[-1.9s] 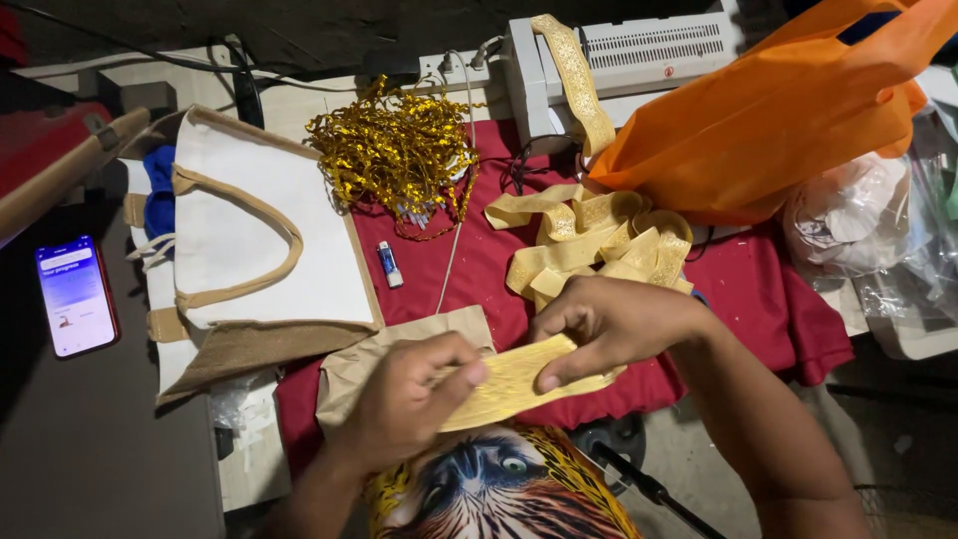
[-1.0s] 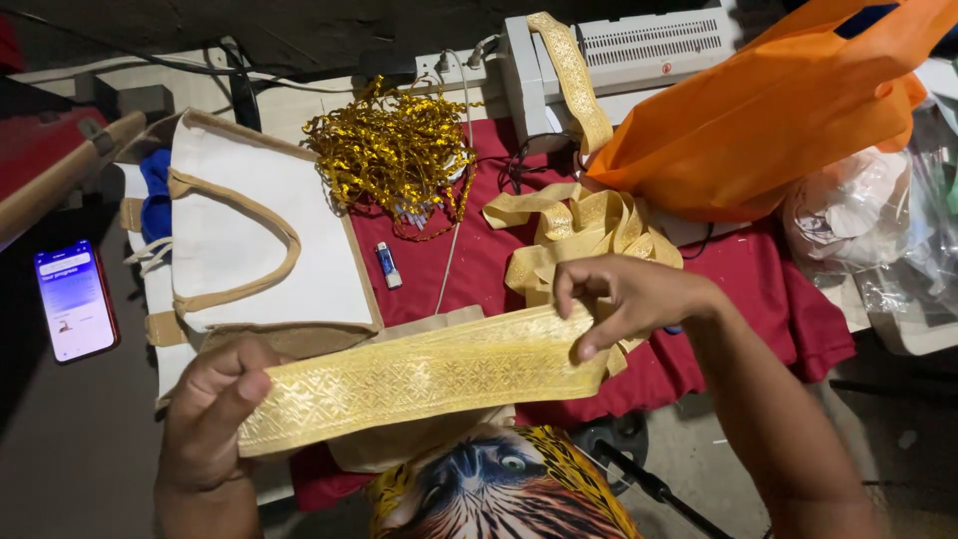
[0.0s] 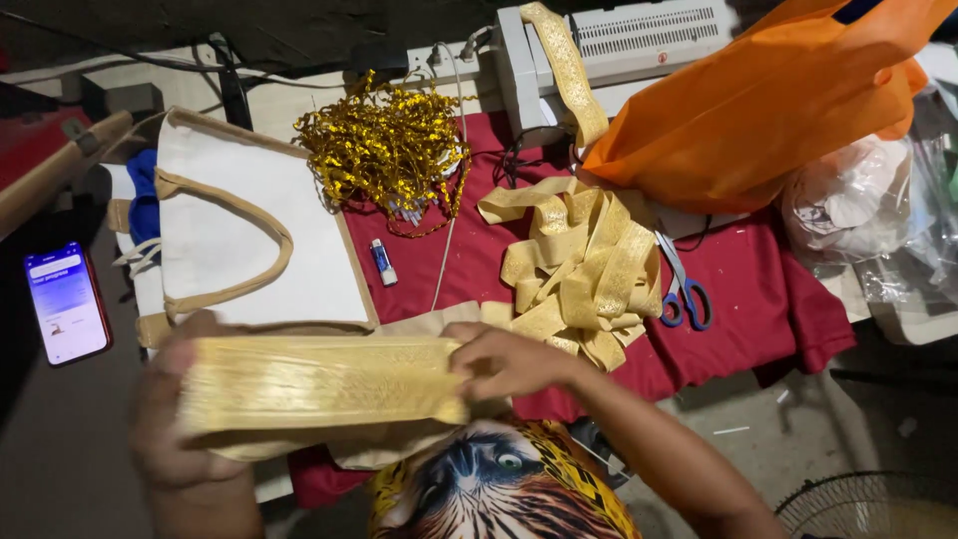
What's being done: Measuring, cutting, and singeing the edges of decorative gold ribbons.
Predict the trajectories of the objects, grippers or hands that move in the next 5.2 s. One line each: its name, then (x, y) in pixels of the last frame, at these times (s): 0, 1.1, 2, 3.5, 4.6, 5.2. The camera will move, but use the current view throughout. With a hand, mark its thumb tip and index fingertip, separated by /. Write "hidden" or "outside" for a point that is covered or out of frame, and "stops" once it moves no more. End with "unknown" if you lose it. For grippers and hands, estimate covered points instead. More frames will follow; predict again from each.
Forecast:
gold patterned ribbon: (322, 382) (447, 318) (583, 254) (496, 310) (584, 305) (522, 352)
left hand: (240, 456)/(223, 379) (203, 337)/(217, 351) (190, 334)/(205, 359) (251, 371)/(249, 383) (389, 346)/(381, 335) (515, 355)/(501, 359)
right hand: (459, 400)/(458, 383) (676, 243)/(713, 249) (757, 192)/(760, 190) (752, 226)/(746, 229) (810, 265)/(797, 248) (543, 353)/(547, 338)

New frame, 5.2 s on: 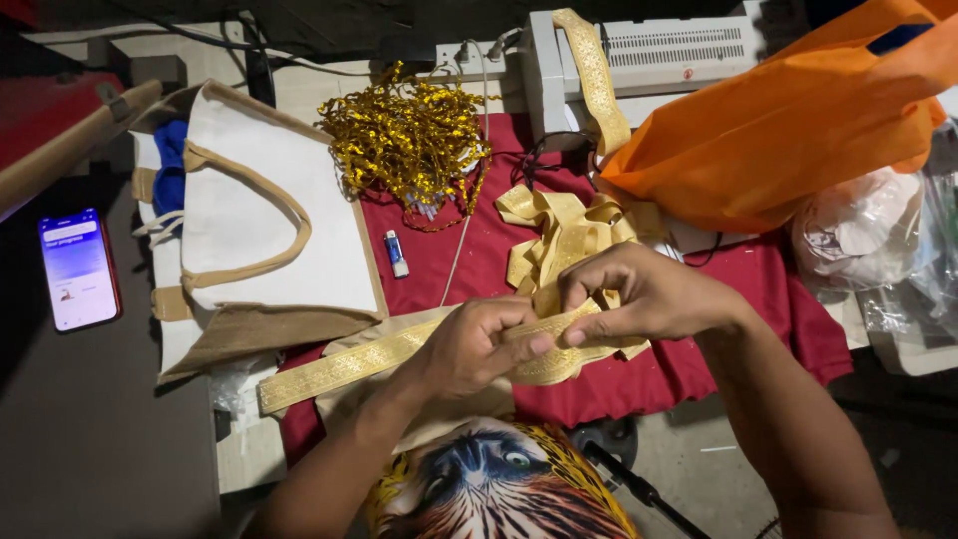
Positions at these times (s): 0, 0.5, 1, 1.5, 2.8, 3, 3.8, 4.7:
gold patterned ribbon: (551, 341) (526, 335) (551, 310) (546, 333) (540, 280) (614, 292) (553, 297) (564, 279)
left hand: (546, 344)/(528, 348) (478, 327)/(461, 348) (468, 312)/(473, 330) (493, 312)/(486, 340) (442, 264)/(443, 288) (444, 278)/(451, 296) (350, 304)/(357, 324) (329, 299)/(346, 304)
right hand: (573, 344)/(577, 330) (586, 329)/(589, 337) (662, 307)/(686, 306) (609, 322)/(621, 317) (671, 289)/(685, 270) (669, 288)/(690, 275) (741, 282)/(730, 280) (770, 241)/(789, 252)

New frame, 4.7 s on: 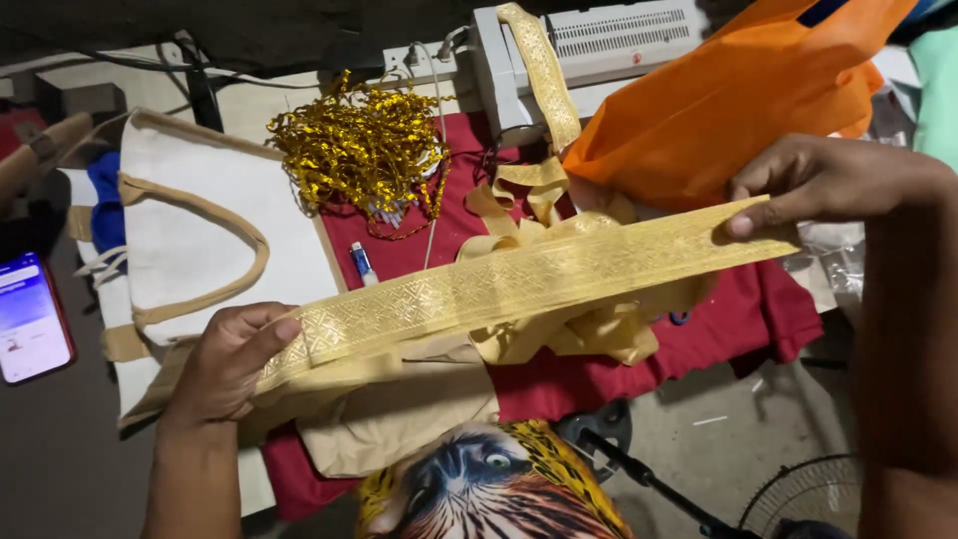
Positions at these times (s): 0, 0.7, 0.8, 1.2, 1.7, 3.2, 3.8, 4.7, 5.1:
gold patterned ribbon: (524, 281) (583, 270) (582, 254) (517, 295) (508, 301) (516, 296) (513, 318) (483, 370) (485, 341)
left hand: (286, 326)/(306, 328) (275, 324)/(292, 330) (263, 325)/(283, 329) (232, 347)/(254, 344) (241, 366)/(258, 371) (351, 360)/(346, 364) (512, 348)/(504, 309) (482, 369)/(441, 378) (465, 353)/(448, 378)
right hand: (722, 225)/(743, 233) (786, 198)/(792, 204) (747, 209)/(763, 216) (749, 211)/(757, 219) (742, 210)/(744, 214) (680, 244)/(668, 242) (541, 348)/(532, 339) (486, 356)/(492, 344) (516, 346)/(514, 363)

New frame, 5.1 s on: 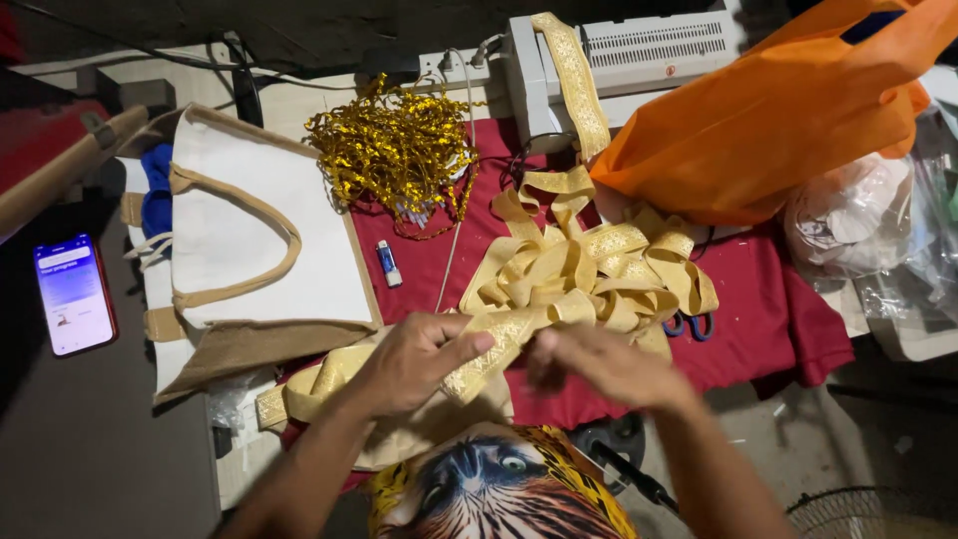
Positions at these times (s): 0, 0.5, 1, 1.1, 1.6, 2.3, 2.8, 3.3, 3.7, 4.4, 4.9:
gold patterned ribbon: (509, 332) (509, 327) (525, 315) (533, 315) (544, 315) (515, 313) (505, 315) (520, 335) (522, 340) (518, 353) (513, 367)
blue-handled scissors: (687, 319) (687, 319) (684, 322) (684, 323) (724, 356) (575, 419) (562, 422) (553, 436) (549, 441) (556, 447) (564, 447)
left hand: (490, 340)/(471, 365) (488, 351)/(456, 368) (456, 352)/(464, 357) (469, 353)/(474, 357) (474, 336)/(482, 335) (461, 340)/(471, 328) (462, 339)/(469, 345) (485, 372)/(495, 370) (489, 385)/(500, 381) (493, 391)/(505, 389) (507, 388)/(484, 391)
right hand: (539, 339)/(535, 357) (529, 327)/(512, 344) (696, 316)/(701, 318) (686, 323)/(698, 322) (719, 378)/(738, 388) (566, 474)/(571, 449) (570, 502)/(556, 454) (558, 518)/(541, 462) (567, 531)/(536, 469) (582, 534)/(538, 479) (598, 534)/(549, 487)

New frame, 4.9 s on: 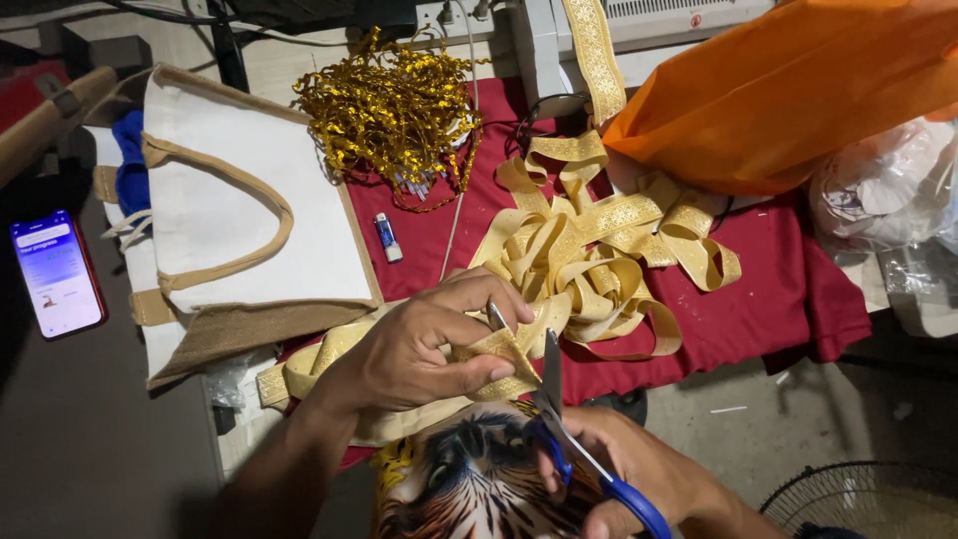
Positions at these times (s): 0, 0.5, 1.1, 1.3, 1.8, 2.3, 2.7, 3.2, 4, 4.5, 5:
gold patterned ribbon: (512, 352) (515, 358) (516, 358) (515, 359) (520, 366) (522, 365) (526, 370) (525, 376) (526, 380) (499, 320) (463, 306)
blue-handled scissors: (566, 436) (577, 435) (579, 436) (574, 436) (576, 434) (574, 432) (577, 430) (575, 427) (575, 424) (626, 354) (703, 267)
left hand: (504, 376)/(479, 377) (514, 382)/(465, 376) (516, 383)/(507, 378) (514, 383)/(521, 379) (521, 389)/(528, 382) (523, 389)/(529, 384) (526, 392)/(531, 389) (530, 398)/(524, 400) (533, 400)/(518, 401) (480, 342)/(489, 341) (412, 296)/(423, 312)
right hand: (599, 534)/(549, 473) (623, 530)/(578, 496) (627, 531)/(586, 500) (622, 536)/(584, 502) (622, 530)/(563, 488) (617, 529)/(576, 493) (626, 521)/(566, 486) (622, 521)/(568, 485) (606, 512)/(566, 474) (579, 415)/(586, 350) (690, 300)/(711, 285)

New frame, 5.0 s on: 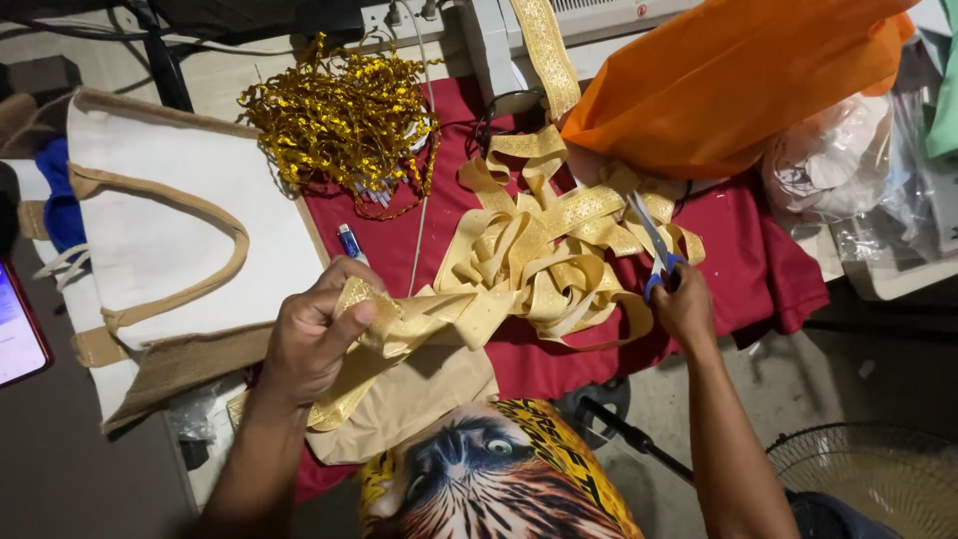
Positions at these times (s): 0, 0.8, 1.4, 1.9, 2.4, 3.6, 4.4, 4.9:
gold patterned ribbon: (427, 314) (451, 307) (492, 261) (476, 269) (488, 269) (522, 266) (424, 290) (392, 309)
blue-handled scissors: (660, 255) (643, 285) stops
left hand: (373, 310)/(387, 324) (408, 294)/(419, 317) (476, 289)/(472, 307) (454, 241)/(472, 239) (434, 228)/(455, 232) (429, 250)/(445, 264) (363, 216)/(386, 215) (342, 261)/(367, 283)
right hand: (654, 286)/(673, 270) (505, 299)/(486, 283) (510, 226)/(499, 224) (500, 283)/(518, 251) (548, 288)/(545, 270) (827, 183)/(818, 134) (442, 353)/(431, 340) (470, 323)/(463, 290)

